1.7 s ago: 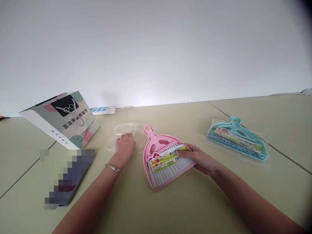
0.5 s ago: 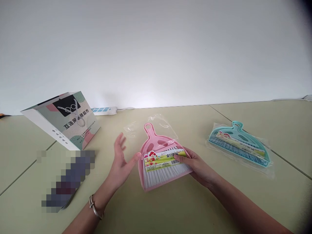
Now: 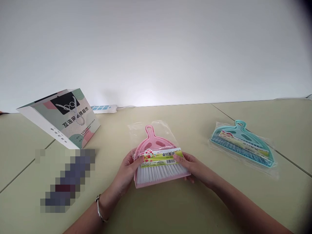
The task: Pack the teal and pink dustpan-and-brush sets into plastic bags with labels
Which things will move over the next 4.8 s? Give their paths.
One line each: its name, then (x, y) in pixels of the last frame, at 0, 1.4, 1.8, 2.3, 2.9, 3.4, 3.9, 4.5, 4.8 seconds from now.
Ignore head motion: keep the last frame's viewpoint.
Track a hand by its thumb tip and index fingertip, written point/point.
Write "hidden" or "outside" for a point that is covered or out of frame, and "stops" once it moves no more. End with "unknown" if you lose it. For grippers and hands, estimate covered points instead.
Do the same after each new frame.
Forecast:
pink dustpan: (157, 158) (155, 141) (156, 141) (162, 144) (161, 139) (158, 141) (155, 141) (152, 157) (147, 151)
pink brush with white bristles: (157, 153) (155, 138) (156, 137) (162, 139) (161, 136) (157, 136) (155, 138) (151, 151) (146, 145)
colorful paper label: (161, 157) (159, 150) (160, 151) (162, 144) (164, 143) (158, 145) (155, 147) (153, 158) (149, 151)
clear plastic bag: (153, 140) (156, 143) (157, 145) (162, 149) (162, 147) (159, 148) (156, 144) (151, 159) (149, 159)
left hand: (146, 156)/(145, 149) (144, 156)/(143, 151) (143, 154)/(141, 156) (147, 156)/(142, 163) (149, 165)/(142, 147) (147, 164)/(148, 153) (139, 156)/(132, 139) (142, 153)/(143, 147) (137, 150)/(136, 142)
right hand: (170, 159)/(166, 158) (177, 152)/(173, 155) (177, 151)/(171, 147) (174, 150)/(171, 148) (177, 153)/(177, 154) (176, 154)/(174, 157) (173, 156)/(176, 142) (174, 154)/(171, 144) (168, 167)/(165, 165)

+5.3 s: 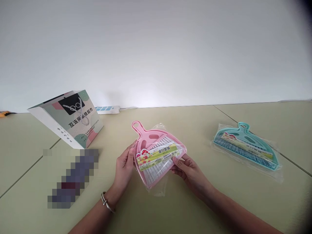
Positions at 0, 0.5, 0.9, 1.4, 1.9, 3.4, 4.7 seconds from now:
pink dustpan: (156, 155) (160, 156) (157, 176) (169, 152) (226, 120) (131, 149) (136, 138)
pink brush with white bristles: (154, 149) (158, 153) (155, 174) (167, 149) (224, 118) (188, 155) (157, 137)
colorful paper label: (158, 155) (164, 160) (166, 180) (174, 155) (195, 158) (184, 162) (184, 162)
clear plastic bag: (158, 159) (163, 158) (153, 168) (107, 144) stops
clear plastic bag: (247, 150) (247, 150) (247, 150) (247, 150) (247, 150) (247, 150) (244, 145)
left hand: (135, 147)/(139, 143) (130, 157)/(135, 153) (144, 149)/(142, 156) unknown
right hand: (172, 157)/(168, 154) (177, 154)/(175, 152) (175, 158)/(171, 159) (186, 147)/(186, 150) (228, 134)/(239, 137) (179, 153)/(179, 148) (255, 144)/(270, 152)

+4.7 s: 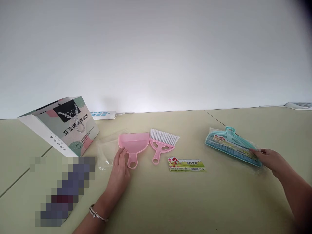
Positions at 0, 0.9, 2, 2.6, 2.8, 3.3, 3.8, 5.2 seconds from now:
pink dustpan: (134, 144) (126, 146) stops
teal dustpan: (233, 146) (145, 155) (171, 150) (153, 155) (163, 167) (129, 141) (135, 142) (159, 183)
teal brush with blue bristles: (232, 144) (144, 152) (170, 148) (154, 155) (164, 167) (178, 134) (168, 141) (172, 145)
colorful paper label: (235, 146) (150, 152) (178, 151) (195, 156) (199, 164) stops
clear plastic bag: (234, 148) (149, 161) (126, 143) (116, 144) stops
left hand: (124, 163)/(129, 150) (130, 148)/(126, 149) (123, 146)/(111, 133) (140, 159)/(138, 149) (155, 176)/(154, 159) (131, 152)/(121, 149) (143, 162)/(138, 157) (143, 142)/(145, 130)
right hand: (243, 147)/(256, 155) (166, 157)/(168, 160) (184, 150)/(178, 147) (190, 145)/(194, 138) (167, 167)/(164, 157) (178, 142)/(174, 142) (176, 146)/(161, 145) (169, 162)/(162, 157)

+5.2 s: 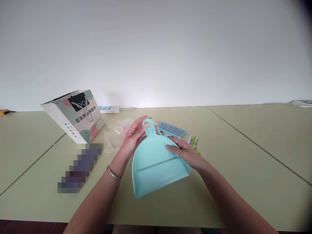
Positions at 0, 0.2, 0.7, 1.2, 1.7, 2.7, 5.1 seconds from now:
teal dustpan: (158, 162) (158, 152) (152, 150) (155, 154) (153, 151) (158, 151) (154, 152)
teal brush with blue bristles: (171, 131) (171, 131) (171, 131) (173, 133) (206, 121) (157, 153) (153, 152)
left hand: (145, 127)/(147, 118) (142, 130)/(146, 122) (141, 138)/(144, 131) (144, 141)/(148, 135) (142, 139)/(145, 133) (150, 143)/(150, 138) (146, 140)/(147, 137)
right hand: (167, 145)/(161, 142) (169, 140)/(164, 137) (176, 134)/(171, 132) (172, 140)/(167, 139) (220, 121)/(214, 123) (170, 141)/(170, 134) unknown

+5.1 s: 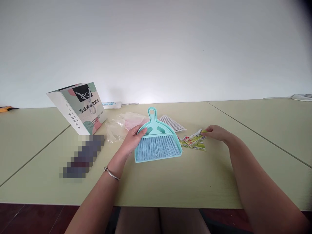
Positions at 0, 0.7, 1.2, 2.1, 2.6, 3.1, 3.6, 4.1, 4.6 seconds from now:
teal dustpan: (157, 140) (154, 133) (157, 133) (174, 120) (165, 131) (159, 141) (160, 134) (159, 131) (158, 132)
teal brush with blue bristles: (156, 136) (153, 129) (156, 130) (173, 118) (164, 128) (157, 138) (158, 131) (157, 128) (156, 129)
colorful paper label: hidden (156, 141) (158, 137) (174, 120) (167, 129) (161, 138) (162, 132) (162, 129) (160, 130)
clear plastic bag: (126, 122) (126, 122) (126, 122) (129, 124) (129, 121) (136, 115) (155, 113) (154, 112) (153, 119)
left hand: (148, 127)/(150, 126) (145, 124)/(145, 124) (156, 136)/(148, 123) (134, 129)/(125, 119) (134, 124)/(131, 121) (131, 117)/(133, 117) (140, 123)/(143, 124) (131, 116)/(127, 110) (152, 135)/(152, 126)

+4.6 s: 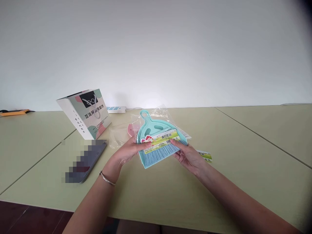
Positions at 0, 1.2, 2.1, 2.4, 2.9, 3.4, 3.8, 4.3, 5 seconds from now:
pink dustpan: (133, 131) (133, 131) (133, 131) (133, 131) (133, 131) (133, 131) (141, 131) (142, 128) (172, 137)
teal dustpan: (159, 140) (163, 127) (162, 122) (155, 121) (159, 126) (192, 121) (217, 129) (214, 132) (214, 132)
teal brush with blue bristles: (158, 136) (162, 124) (161, 119) (154, 117) (159, 122) (191, 119) (216, 127) (213, 130) (213, 130)
colorful paper label: (160, 140) (163, 131) (164, 127) (157, 124) (160, 132) (192, 125) (216, 131) (214, 134) (214, 134)
clear plastic bag: (154, 127) (162, 131) (162, 129) (155, 125) (159, 127) (191, 123) (217, 131) (216, 135) (216, 135)
left hand: (153, 144)/(154, 134) (153, 141)/(147, 128) (153, 143)/(150, 137) (147, 134)/(141, 137) (145, 133)/(143, 127) (134, 127)/(134, 122) (140, 137)/(137, 135) (137, 135)/(138, 135) (143, 135)/(140, 121)
right hand: (168, 140)/(169, 138) (171, 137)/(172, 137) (177, 136)/(175, 138) (171, 157)/(185, 118) (178, 133)/(177, 128) (205, 124)/(207, 128) (230, 132)/(231, 135) (226, 133)/(237, 130) (181, 132)/(180, 130)

